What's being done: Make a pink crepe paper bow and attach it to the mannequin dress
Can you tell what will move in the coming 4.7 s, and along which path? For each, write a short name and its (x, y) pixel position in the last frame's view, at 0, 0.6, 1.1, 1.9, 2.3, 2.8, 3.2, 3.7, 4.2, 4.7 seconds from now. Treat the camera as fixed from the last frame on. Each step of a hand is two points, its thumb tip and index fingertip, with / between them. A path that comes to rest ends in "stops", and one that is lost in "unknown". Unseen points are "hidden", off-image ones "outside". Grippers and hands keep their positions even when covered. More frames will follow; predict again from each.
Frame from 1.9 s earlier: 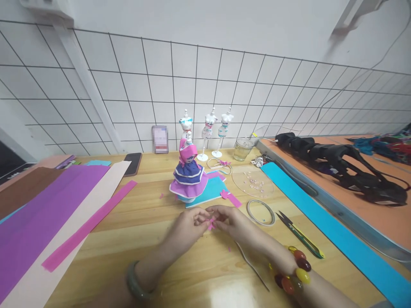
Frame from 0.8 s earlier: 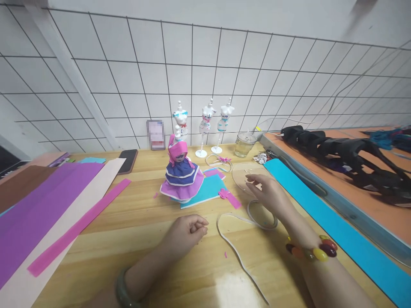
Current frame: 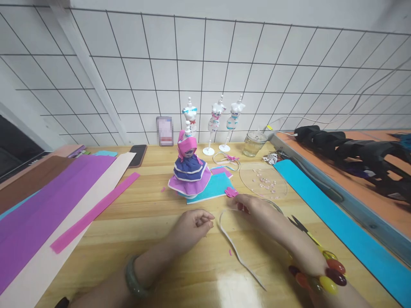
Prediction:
white tape strip: (236, 252) (224, 277) (234, 271) (238, 268) (235, 265) (238, 272) (226, 261) stops
pink paper flower cutout: hidden hidden hidden hidden (164, 197) (164, 197) (164, 198) (164, 196) (198, 229) (214, 222)
left hand: (213, 223)/(214, 220) (222, 234)/(224, 223) (226, 237)/(223, 215) (237, 228)/(232, 218) (234, 227)/(232, 222) (231, 238)/(224, 216) (163, 198)/(164, 193) (167, 199)/(164, 199) (200, 229)/(192, 225) (204, 216)/(203, 211)
right hand: (245, 210)/(237, 211) (228, 228)/(219, 230) (226, 218)/(221, 219) (235, 223)/(233, 234) (232, 222)/(231, 230) (236, 200)/(241, 211) (235, 199)/(239, 208) (237, 198)/(236, 204) (219, 221)/(218, 220) (217, 220)/(216, 217)

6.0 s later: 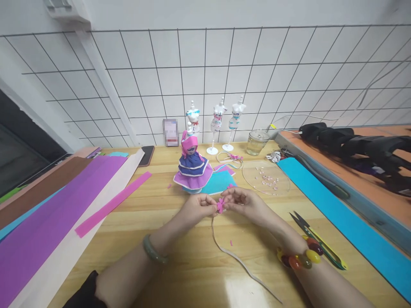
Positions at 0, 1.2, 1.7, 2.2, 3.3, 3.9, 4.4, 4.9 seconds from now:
pink paper flower cutout: (220, 206) (231, 189) (231, 188) (231, 185) (228, 191) (228, 189) (233, 193) (233, 193)
left hand: (223, 207)/(218, 208) (224, 193)/(229, 187) (227, 192)/(229, 186) (225, 192)/(227, 191) (224, 190)/(225, 194) (222, 188)/(224, 189) (225, 193)/(226, 194) (223, 194)/(226, 195)
right hand: (224, 205)/(222, 197) (232, 185)/(230, 177) (234, 187)/(230, 178) (237, 185)/(232, 174) (233, 188)/(228, 174) (234, 186)/(230, 172) (239, 188)/(231, 174) (245, 191)/(232, 180)

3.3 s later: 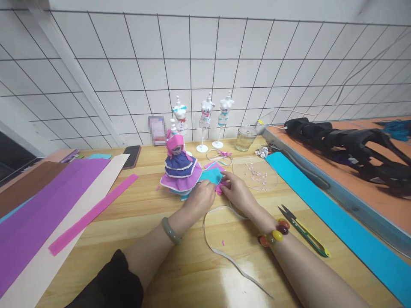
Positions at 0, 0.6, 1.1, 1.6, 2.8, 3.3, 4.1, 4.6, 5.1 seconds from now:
left hand: (215, 188)/(215, 192) (213, 186)/(215, 188) (215, 192)/(217, 192) (214, 193)/(217, 193) (206, 214)/(204, 206) (209, 221)/(208, 207) (209, 218)/(205, 200) (209, 219)/(208, 204) (210, 221)/(212, 215)
right hand: (224, 186)/(219, 172) (225, 184)/(220, 169) (230, 185)/(222, 172) (236, 188)/(223, 178) (216, 207)/(211, 212) (213, 208)/(208, 207) (210, 214)/(206, 218) (210, 216)/(208, 220) (209, 211)/(210, 218)

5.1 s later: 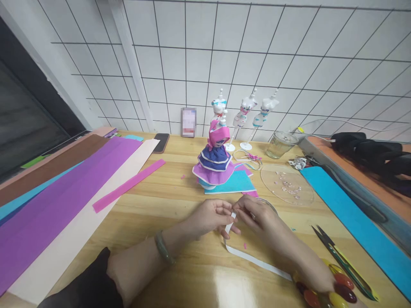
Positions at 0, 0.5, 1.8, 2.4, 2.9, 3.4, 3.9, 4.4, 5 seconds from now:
yellow and black thread snips: (342, 261) (342, 261) (333, 248) (261, 223) (255, 223) (253, 225) (253, 224) (252, 225) (284, 223)
left hand: (240, 220)/(240, 214) (239, 219)/(239, 212) (240, 221)/(238, 208) (243, 227)/(243, 213) (244, 231)/(246, 217) (244, 232)/(246, 217) (243, 233)/(247, 219) (243, 234)/(246, 215) (240, 226)/(235, 199)
right hand: (238, 209)/(238, 217) (238, 206)/(237, 194) (341, 258)/(326, 245) (256, 226)/(252, 227) (251, 224)/(247, 214) (253, 225)/(248, 215) (252, 224)/(246, 214) (253, 228)/(247, 213) (287, 231)/(281, 222)

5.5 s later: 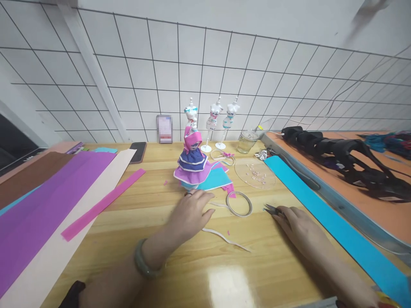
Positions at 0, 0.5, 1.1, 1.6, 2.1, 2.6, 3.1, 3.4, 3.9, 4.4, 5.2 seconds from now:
yellow and black thread snips: (276, 211) (289, 223) stops
left hand: (212, 209)/(216, 198) (221, 213)/(223, 202) (220, 209)/(226, 200) (214, 204)/(215, 199) (193, 193)/(191, 191) (194, 191)/(194, 191) stops
right hand: (274, 218)/(276, 210) (247, 211)/(241, 206) (224, 199)/(224, 209) (218, 211)/(217, 218) (197, 198)/(195, 202) (198, 192)/(195, 193) (198, 189)/(196, 190) (198, 188)/(196, 191) (197, 188)/(197, 192) (197, 188)/(198, 194) (202, 187)/(201, 193)

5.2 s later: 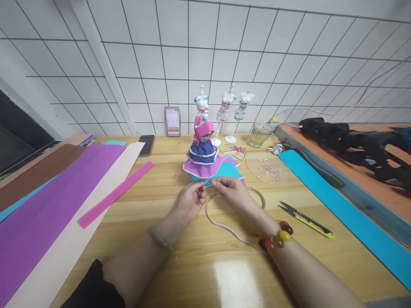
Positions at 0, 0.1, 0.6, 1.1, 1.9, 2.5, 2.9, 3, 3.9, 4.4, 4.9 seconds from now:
pink paper flower cutout: hidden hidden (239, 182) (235, 182) (239, 178) (222, 197) (222, 196) (222, 196) (220, 196) (220, 196) (214, 192)
pink paper flower cutout: hidden hidden hidden hidden (237, 185) hidden hidden hidden (237, 184) (221, 189) (214, 190)
left hand: (204, 183)/(203, 185) (204, 183)/(202, 184) (204, 184)/(203, 184) (203, 184)/(203, 183) (206, 185)/(203, 183) (223, 194)/(222, 198) (221, 193)/(222, 198) (221, 193)/(222, 197) (224, 197)/(222, 195) (224, 198)/(220, 191) (210, 190)/(207, 186)
right hand: (213, 181)/(211, 187) (222, 177)/(221, 183) (242, 182)/(240, 184) (243, 182)/(238, 185) (243, 179)/(244, 183) (226, 198)/(224, 194) (228, 200)/(225, 192) (229, 199)/(226, 191) (244, 183)/(240, 183) (226, 186)/(221, 188) (216, 189)/(216, 191)

